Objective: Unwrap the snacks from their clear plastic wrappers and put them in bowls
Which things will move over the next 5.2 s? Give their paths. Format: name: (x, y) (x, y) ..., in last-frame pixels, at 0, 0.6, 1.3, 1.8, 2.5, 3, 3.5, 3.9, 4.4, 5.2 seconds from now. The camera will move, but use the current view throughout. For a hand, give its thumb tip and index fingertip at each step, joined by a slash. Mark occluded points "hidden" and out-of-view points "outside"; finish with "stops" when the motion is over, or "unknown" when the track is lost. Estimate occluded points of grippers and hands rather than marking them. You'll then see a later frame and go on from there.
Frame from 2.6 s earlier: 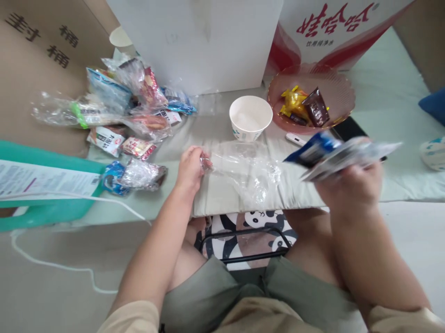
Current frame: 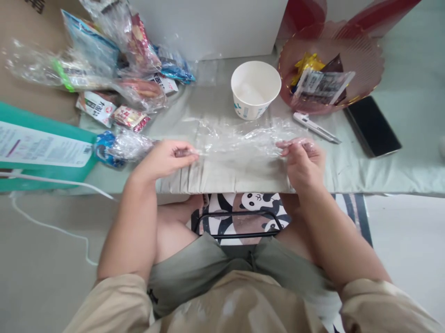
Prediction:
clear plastic wrap: (240, 141) (232, 141) (237, 150) (236, 162) (236, 147) (246, 134) (248, 131) (241, 150) (241, 153) (233, 152)
left hand: (199, 155)/(191, 152) (190, 135)/(190, 142) (207, 143)/(202, 119) (215, 148)/(212, 123) (216, 130)/(220, 137) (223, 151)/(206, 109) (222, 150)/(228, 129) (223, 158)/(216, 160) (226, 131)/(220, 133) (218, 144)/(214, 149)
right hand: (291, 142)/(289, 148) (278, 142)/(276, 145) (276, 162)/(264, 154) (244, 159)/(248, 124) (249, 134)/(257, 134) (253, 148)/(279, 104) (257, 149)/(256, 127) (263, 156)/(266, 158) (249, 152)/(254, 153) (248, 148)/(254, 143)

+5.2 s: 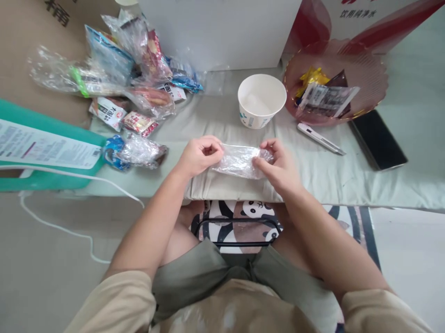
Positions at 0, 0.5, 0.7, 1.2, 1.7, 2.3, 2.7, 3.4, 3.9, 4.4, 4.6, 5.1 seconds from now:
clear plastic wrap: (238, 160) (248, 150) (248, 149) (243, 122) (251, 112) (259, 102) stops
brown snack packets: (145, 152) (145, 152) (145, 152) (145, 152) (145, 152) (148, 149) (151, 147) (256, 148) (233, 148) (249, 165) stops
clear plastic wrap: (141, 150) (141, 150) (141, 150) (141, 150) (141, 150) (149, 148) (154, 146) (255, 146) (234, 147) (252, 164) stops
white utility knife: (321, 139) (321, 139) (321, 139) (321, 139) (321, 139) (321, 139) (321, 139) (321, 139) (315, 135) (305, 150) (303, 150) (290, 146)
left hand: (223, 152)/(219, 156) (250, 161)/(249, 145) (244, 152)/(246, 154) (238, 122)/(233, 124) (264, 112)/(269, 113) (185, 143)/(177, 131) (169, 159)/(164, 137) (250, 156)/(244, 142) (230, 149)/(224, 131) (249, 170)/(246, 152) (252, 167)/(249, 153) (252, 171)/(250, 154)
right hand: (253, 157)/(259, 151) (250, 160)/(255, 161) (253, 152)/(263, 143) (275, 138)/(279, 137) (279, 135)/(281, 134) (252, 154)/(255, 152) (244, 158)/(247, 157) (254, 167)/(264, 135) (308, 145)/(311, 134) (297, 151)/(301, 146) (294, 149)/(300, 147) (284, 142)/(292, 145)

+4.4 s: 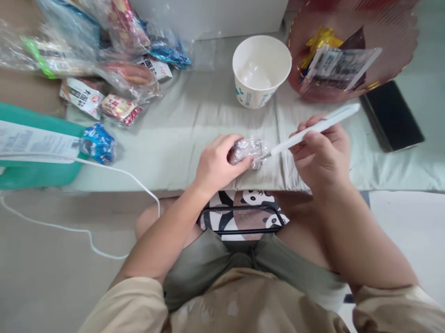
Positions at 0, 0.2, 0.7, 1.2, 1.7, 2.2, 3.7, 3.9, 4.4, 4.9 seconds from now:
brown snack packets: (247, 152) (249, 148) (247, 151) (235, 139) (232, 138) (236, 140) (238, 135) (237, 140) (258, 139) outside
clear plastic wrap: (250, 151) (252, 146) (250, 148) (235, 135) (231, 134) (220, 134) (222, 155) (213, 149) (226, 154) (245, 157)
white utility knife: (313, 130) (310, 132) (294, 128) (342, 107) (321, 131) (316, 126) stops
left hand: (247, 158)/(243, 137) (251, 155)/(248, 138) (251, 159)/(248, 139) (232, 142)/(227, 125) (214, 125)/(218, 129) (190, 122)/(187, 127) (209, 146)/(211, 120) (189, 124)/(195, 127) (190, 120)/(197, 125) (204, 119)/(210, 125)
right hand: (303, 132)/(308, 127) (301, 130)/(307, 127) (287, 124)/(296, 128) (321, 122)/(329, 97) (277, 139)/(278, 115) (269, 134)/(268, 135) (243, 142)/(234, 116) (241, 147)/(229, 119) (244, 159)/(250, 119) outside

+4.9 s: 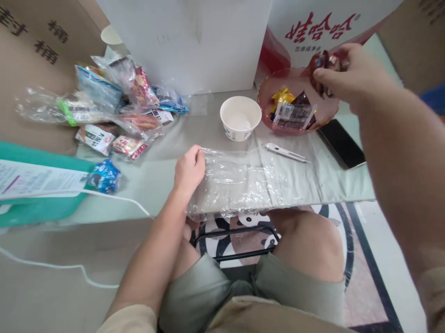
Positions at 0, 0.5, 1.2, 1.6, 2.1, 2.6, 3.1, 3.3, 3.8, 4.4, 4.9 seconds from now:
brown snack packets: (327, 67) (309, 89) stops
clear plastic wrap: (236, 180) (229, 182) (239, 169) (228, 164) (231, 162) (234, 162) (227, 179) (231, 181) (220, 199) (224, 166) (244, 157)
left hand: (201, 152)/(206, 156) (204, 152)/(210, 160) (203, 160)/(189, 142) (198, 146)/(192, 148) (191, 153)/(192, 152) (196, 160)/(197, 160) (179, 141)/(184, 158) (202, 173)/(196, 161) (199, 185)/(197, 164) (193, 149)/(186, 154) (209, 154)/(235, 172)
right hand: (316, 75)/(326, 60) (232, 200)/(223, 195) (267, 158)/(276, 147) (265, 163)/(268, 162) (276, 151)/(275, 147) (274, 153)/(273, 154) (265, 177)/(267, 185) (261, 163)/(261, 156) (234, 201)/(233, 200) (241, 162)/(241, 177) (248, 166)/(248, 172)

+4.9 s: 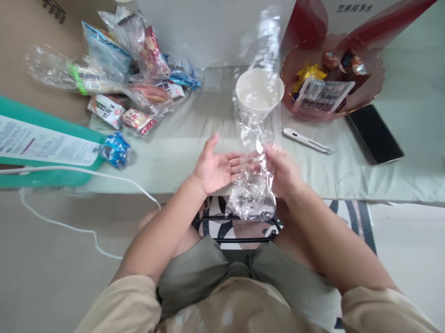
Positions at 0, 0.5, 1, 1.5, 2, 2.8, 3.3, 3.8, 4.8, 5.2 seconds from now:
clear plastic wrap: (257, 139) (248, 158) (241, 158) (243, 165) (247, 154) (250, 146) (254, 149) (281, 72) hidden hidden
blue snack in clear wrap: (115, 151) (115, 151) (115, 151) (115, 151) (115, 151) (115, 151) (115, 151) (115, 151) (110, 145) (146, 140)
left hand: (219, 131)/(244, 155) (248, 156)/(231, 147) (236, 157)/(237, 151) (219, 138)/(229, 152) (235, 155)/(234, 132) (227, 146)/(225, 137) (255, 156)/(252, 152) (261, 89)/(269, 79) (150, 151)/(135, 138) (130, 149)/(130, 148)
right hand: (260, 148)/(258, 156) (244, 170)/(257, 171) (256, 155)/(252, 150) (274, 144)/(265, 156) (253, 153)/(262, 152) (259, 154)/(268, 144) (254, 157)/(264, 146) (259, 142)/(261, 152) (254, 153)/(256, 159) (252, 155)/(254, 161)

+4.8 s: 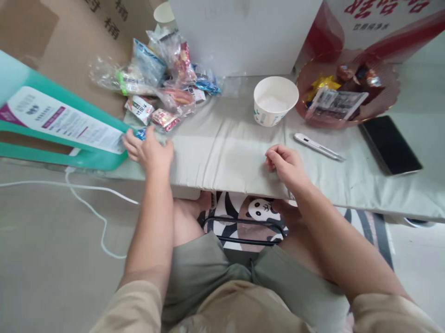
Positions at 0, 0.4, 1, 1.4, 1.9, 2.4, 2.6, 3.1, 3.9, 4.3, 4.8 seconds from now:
white utility knife: (318, 146) (318, 146) (315, 141) (307, 139) (293, 138) (332, 126) (336, 120) (327, 138) stops
blue snack in clear wrap: (141, 136) (173, 132) (262, 147) (264, 154) (263, 160) (265, 162) (264, 152) (260, 155) (255, 153) (257, 151) (249, 152)
left hand: (172, 144)/(161, 132) (161, 138)/(160, 137) (258, 159)/(260, 141) (257, 165)/(261, 141) (254, 170)/(264, 146) (253, 171)/(266, 151) (254, 162)/(257, 141) (249, 151)/(246, 152) (225, 141)/(221, 148) (219, 133)/(212, 141) (217, 144)/(215, 129)
right hand: (266, 152)/(267, 158) (264, 154)/(266, 160) (312, 146)/(311, 141) (302, 140)/(298, 135) (291, 134)/(288, 137) (329, 121)/(323, 126) (325, 133)/(321, 126) (291, 147)/(288, 143) (260, 164)/(255, 146) (271, 155)/(267, 156) (282, 156)/(281, 146)

